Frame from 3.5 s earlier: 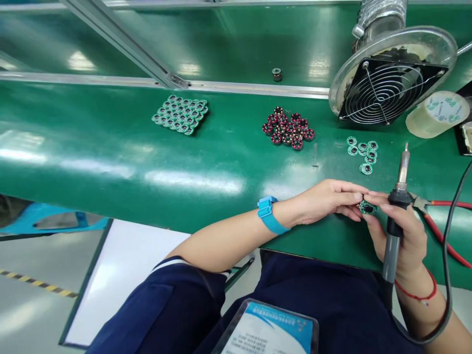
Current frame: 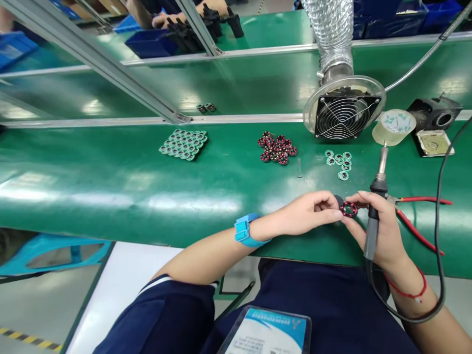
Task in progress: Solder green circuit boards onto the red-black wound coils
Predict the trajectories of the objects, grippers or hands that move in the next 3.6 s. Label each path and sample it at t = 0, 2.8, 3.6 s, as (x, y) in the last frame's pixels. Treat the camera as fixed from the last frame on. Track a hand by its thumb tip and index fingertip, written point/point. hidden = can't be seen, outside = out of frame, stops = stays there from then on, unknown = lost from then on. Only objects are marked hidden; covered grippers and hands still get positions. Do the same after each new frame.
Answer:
soldering iron: (378, 192) hidden (356, 190)
red-black wound coil: (349, 208) (335, 208) (331, 206)
round green circuit board: (330, 161) hidden (338, 206)
left hand: (345, 214)/(336, 217) (343, 218)/(344, 206) (327, 205)/(333, 202)

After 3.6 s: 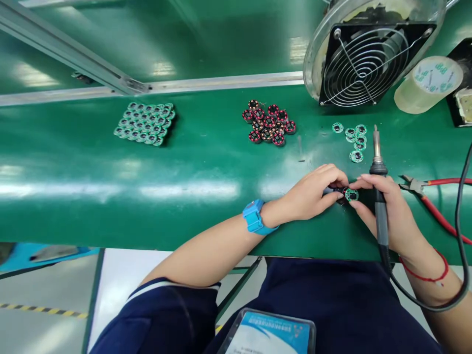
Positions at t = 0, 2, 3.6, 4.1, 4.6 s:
soldering iron: (379, 177) (393, 194) hidden hidden (390, 198)
right hand: (353, 204)/(361, 176) (374, 204)/(385, 178) unknown

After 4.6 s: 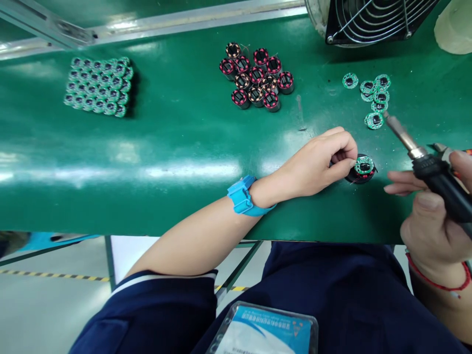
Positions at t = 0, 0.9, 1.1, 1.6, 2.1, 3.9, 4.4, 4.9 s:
soldering iron: (434, 173) (397, 153) (394, 154) (394, 154) (396, 161) hidden hidden (446, 161)
left hand: (349, 161)/(351, 166) (354, 177)/(359, 176) (357, 173)/(361, 179) (361, 178)/(365, 184) (370, 189)/(367, 187) (346, 165)/(349, 172) stops
right hand: (417, 192)/(464, 151) (372, 176)/(376, 141) (373, 176)/(376, 144) (376, 177)/(375, 145) (370, 184)/(376, 156) unknown

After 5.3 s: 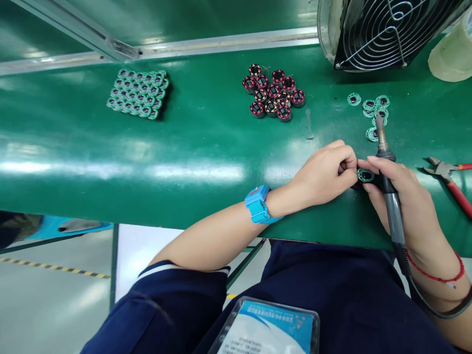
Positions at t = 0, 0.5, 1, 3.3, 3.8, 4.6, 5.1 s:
soldering iron: (386, 167) (391, 164) (382, 165) hidden (423, 166) (408, 165) (426, 166)
round green circuit board: (365, 175) (369, 177) (364, 180) (364, 175) (364, 175) (377, 181) (384, 182)
left hand: (348, 170)/(351, 177) (358, 183)/(350, 184) (350, 180)/(352, 184) (345, 175)/(349, 181) (346, 175)/(350, 180) (368, 188)/(371, 178) (375, 182)/(382, 166)
right hand: (365, 189)/(367, 158) (369, 188)/(373, 159) (357, 184)/(356, 169) unknown

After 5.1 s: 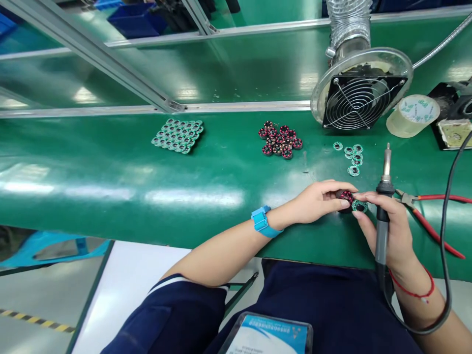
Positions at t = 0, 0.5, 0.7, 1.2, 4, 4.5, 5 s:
soldering iron: (384, 195) (373, 196) (361, 193) (414, 166) hidden (396, 186) (390, 195)
red-black wound coil: (344, 198) (342, 205) (338, 201) (277, 114) (218, 93) stops
round green circuit board: (359, 206) (344, 205) (340, 201) (278, 111) (220, 89) stops
red-black wound coil: hidden hidden hidden hidden (308, 169) (375, 218) (361, 214)
left hand: (353, 206)/(359, 194) (353, 203)/(359, 201) (354, 203)/(355, 202) (281, 112)/(282, 107) (315, 177)/(312, 161) (368, 222)/(387, 210) (360, 211)/(346, 215)
right hand: (355, 216)/(365, 199) (346, 217)/(352, 199) (343, 214)/(343, 194) (401, 160)/(403, 143) unknown

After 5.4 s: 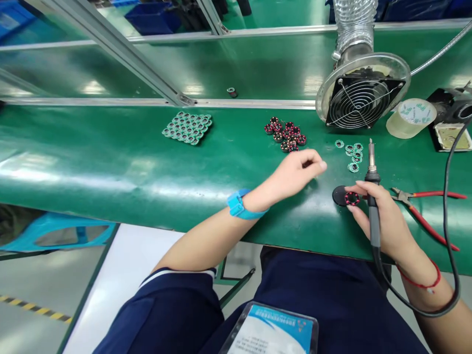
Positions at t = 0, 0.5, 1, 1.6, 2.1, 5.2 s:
soldering iron: (372, 183) (363, 180) (380, 178) (397, 172) (362, 179) (370, 205)
red-black wound coil: (352, 199) (344, 194) (346, 194) (344, 194) (340, 200) (341, 194)
round green circuit board: (339, 144) (339, 144) (350, 162) (364, 188) (343, 199) (345, 197)
left hand: (328, 168)/(320, 176) (332, 159)/(335, 155) (339, 155)/(339, 152) (344, 200)/(351, 184) (335, 200)/(343, 192) (335, 191)/(335, 193)
right hand: (349, 208)/(353, 183) (346, 203)/(348, 181) (360, 197)/(365, 176) (360, 197)/(381, 168) (342, 205)/(348, 178) (386, 214)/(386, 198)

